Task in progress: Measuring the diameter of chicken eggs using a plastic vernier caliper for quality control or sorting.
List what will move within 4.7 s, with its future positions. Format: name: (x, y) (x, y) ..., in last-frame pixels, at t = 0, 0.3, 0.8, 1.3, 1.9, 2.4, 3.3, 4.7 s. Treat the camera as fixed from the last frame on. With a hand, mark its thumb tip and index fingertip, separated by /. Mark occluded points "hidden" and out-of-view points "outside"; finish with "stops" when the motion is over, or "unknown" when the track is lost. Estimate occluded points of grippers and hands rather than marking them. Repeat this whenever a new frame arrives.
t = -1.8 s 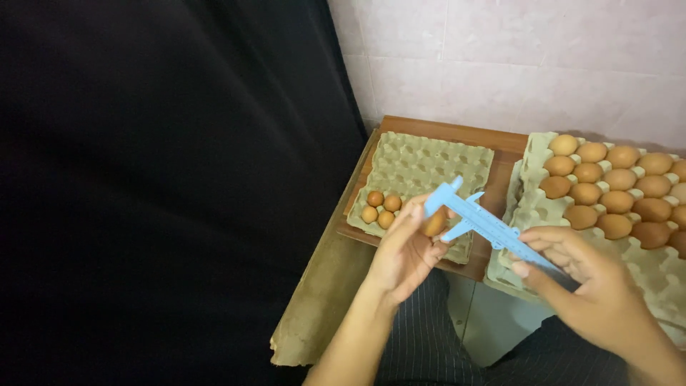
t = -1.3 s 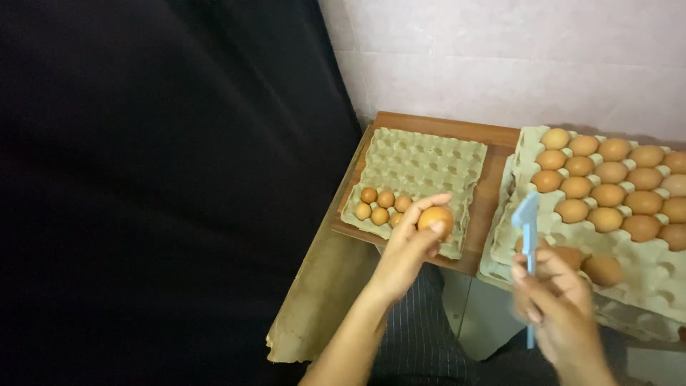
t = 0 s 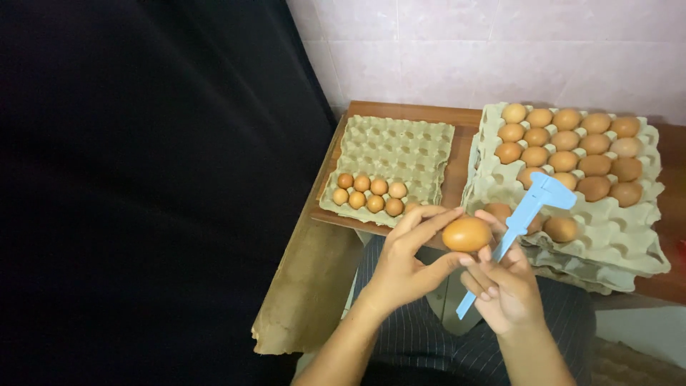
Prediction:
light blue plastic vernier caliper: (520, 223) (509, 231) (474, 232) (460, 231) (455, 232) (446, 200) (449, 200) (543, 337)
brown chicken egg: (466, 234) (456, 233) (412, 203) (410, 206) (417, 216) (401, 208) (401, 208) (416, 189)
left hand: (467, 256)/(459, 210) (455, 243)/(455, 214) (393, 206)/(410, 176) (388, 208)/(411, 180) (395, 217)/(418, 188) (377, 219)/(396, 181) (382, 212)/(389, 177) (430, 195)/(423, 182)
right hand: (481, 257)/(479, 215) (465, 251)/(469, 217) (471, 261)/(490, 216) (463, 274)/(470, 236) (458, 272)/(469, 255) (486, 238)/(481, 212) (497, 225)/(485, 179) (535, 351)/(548, 339)

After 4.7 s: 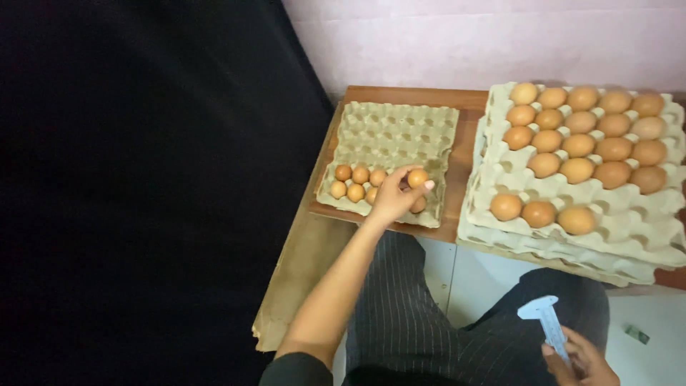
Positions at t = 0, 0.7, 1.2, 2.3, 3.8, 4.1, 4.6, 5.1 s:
light blue plastic vernier caliper: (551, 328) (546, 333) (550, 336) (541, 265) (466, 209) (466, 209) (470, 180) (489, 173)
brown chicken egg: (543, 164) (543, 164) (545, 167) (447, 148) (416, 219) (415, 220) (400, 216) (403, 228)
left hand: (431, 184)/(424, 170) (423, 188)/(419, 176) (520, 180)/(545, 149) (428, 138)/(452, 118) (423, 219)/(428, 162) (421, 219)/(424, 163) (410, 222)/(396, 160) (419, 229)/(398, 174)
right hand: (542, 342)/(556, 329) (540, 349)/(552, 331) (553, 367)/(559, 335) (540, 294)/(554, 260) (469, 253)/(487, 246) (471, 252)/(490, 246) (526, 219)/(520, 198) (544, 198)/(537, 173)

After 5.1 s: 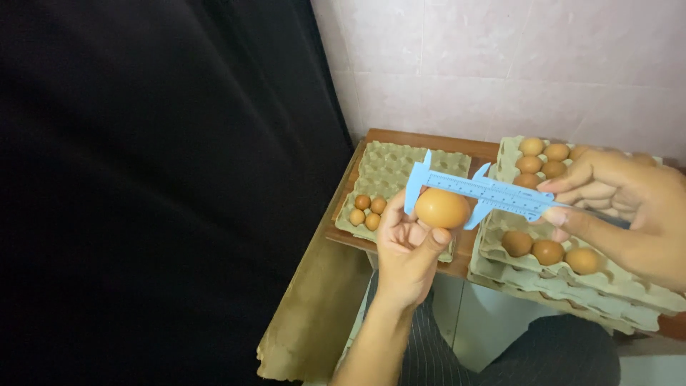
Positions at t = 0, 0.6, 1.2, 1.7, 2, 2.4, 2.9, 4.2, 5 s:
brown chicken egg: (443, 208) (450, 220) (446, 221) (442, 218) (443, 216) (443, 217) (441, 216) (436, 212) (436, 211)
left hand: (442, 234)/(423, 189) (453, 249)/(428, 204) (449, 250)/(423, 205) (446, 247)/(422, 201) (444, 245)/(420, 200) (445, 243)/(420, 196) (444, 242)/(418, 201) (441, 236)/(426, 190) (437, 232)/(423, 184)
right hand: (550, 218)/(543, 197) (567, 214)/(556, 197) (563, 214)/(553, 199) (553, 210)/(567, 194) (558, 206)/(557, 202) (558, 205)/(556, 201) (556, 206)/(557, 198) (550, 205)/(552, 196) (549, 211)/(553, 204)

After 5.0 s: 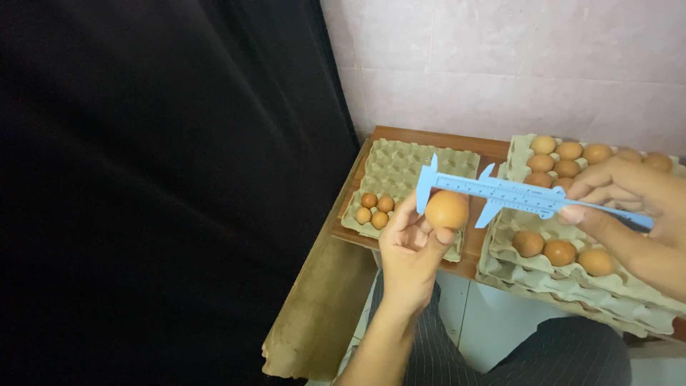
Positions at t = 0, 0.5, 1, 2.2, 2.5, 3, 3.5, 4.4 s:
light blue plastic vernier caliper: (514, 195) (513, 203) (514, 203) (517, 197) (511, 200) (506, 203) (501, 202) (502, 199)
left hand: (448, 232)/(432, 183) (456, 242)/(434, 199) (458, 251)/(441, 193) (460, 248)/(444, 195) (456, 249)/(441, 196) (456, 248)/(436, 195) (439, 234)/(436, 202) (446, 235)/(434, 195)
right hand: (563, 211)/(566, 204) (566, 215)/(553, 204) (572, 215)/(555, 202) (572, 208)/(558, 196) (564, 211)/(552, 198) (559, 213)/(546, 202) stops

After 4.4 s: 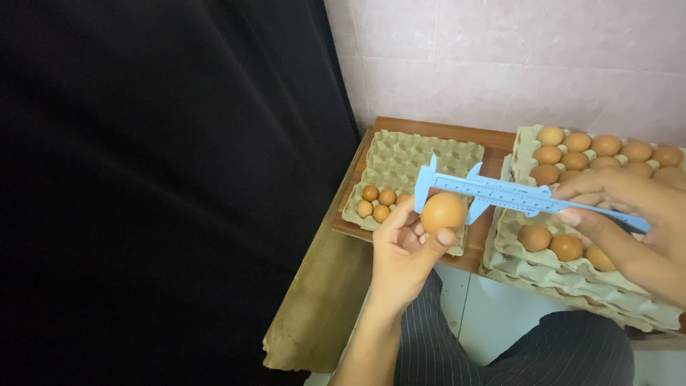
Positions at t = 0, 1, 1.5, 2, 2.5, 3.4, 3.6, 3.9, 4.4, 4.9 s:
light blue plastic vernier caliper: (510, 194) (510, 198) (508, 197) (505, 198) (502, 201) (505, 201) (529, 174) (503, 214) (482, 239) (489, 214)
brown chicken egg: (444, 213) (443, 215) (442, 213) (441, 213) (439, 217) (437, 223) (418, 212) (425, 214) (443, 221) (437, 216)
left hand: (452, 232)/(440, 190) (457, 238)/(447, 199) (454, 235)/(438, 189) (450, 235)/(438, 193) (449, 236)/(437, 197) (445, 246)/(435, 201) (414, 226)/(419, 190) (423, 228)/(418, 193) (447, 238)/(441, 197) (439, 235)/(417, 194)
right hand: (562, 212)/(551, 196) (562, 214)/(550, 198) (562, 214)/(548, 196) (557, 213)/(544, 198) (550, 219)/(538, 203) (563, 218)/(547, 205) (582, 211)/(581, 188) (530, 266)/(528, 230) (503, 280)/(516, 262) (541, 265)/(536, 239)

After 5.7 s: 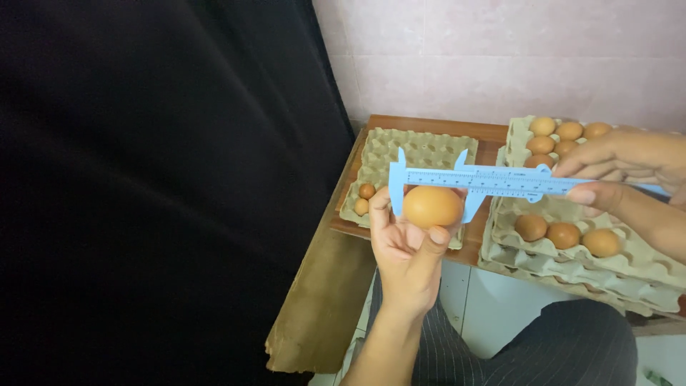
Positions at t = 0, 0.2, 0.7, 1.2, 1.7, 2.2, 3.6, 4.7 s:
light blue plastic vernier caliper: (504, 181) (502, 181) (501, 183) (501, 187) (498, 191) (504, 182) (538, 329) (547, 350)
brown chicken egg: (433, 206) (431, 205) (432, 205) (433, 207) (432, 209) (418, 208) (381, 179) (364, 171)
left hand: (438, 235)/(404, 187) (439, 231)/(424, 183) (433, 230)/(420, 181) (435, 230)/(422, 187) (435, 231)/(421, 188) (399, 197)/(412, 177) (391, 181)/(385, 166) (367, 174)/(367, 165)
right hand: (569, 190)/(553, 175) (565, 190)/(550, 173) (563, 195)/(551, 179) (561, 201)/(548, 185) (559, 203)/(544, 186) (565, 202)/(558, 180) (555, 365)/(546, 347) (551, 358)/(543, 361)

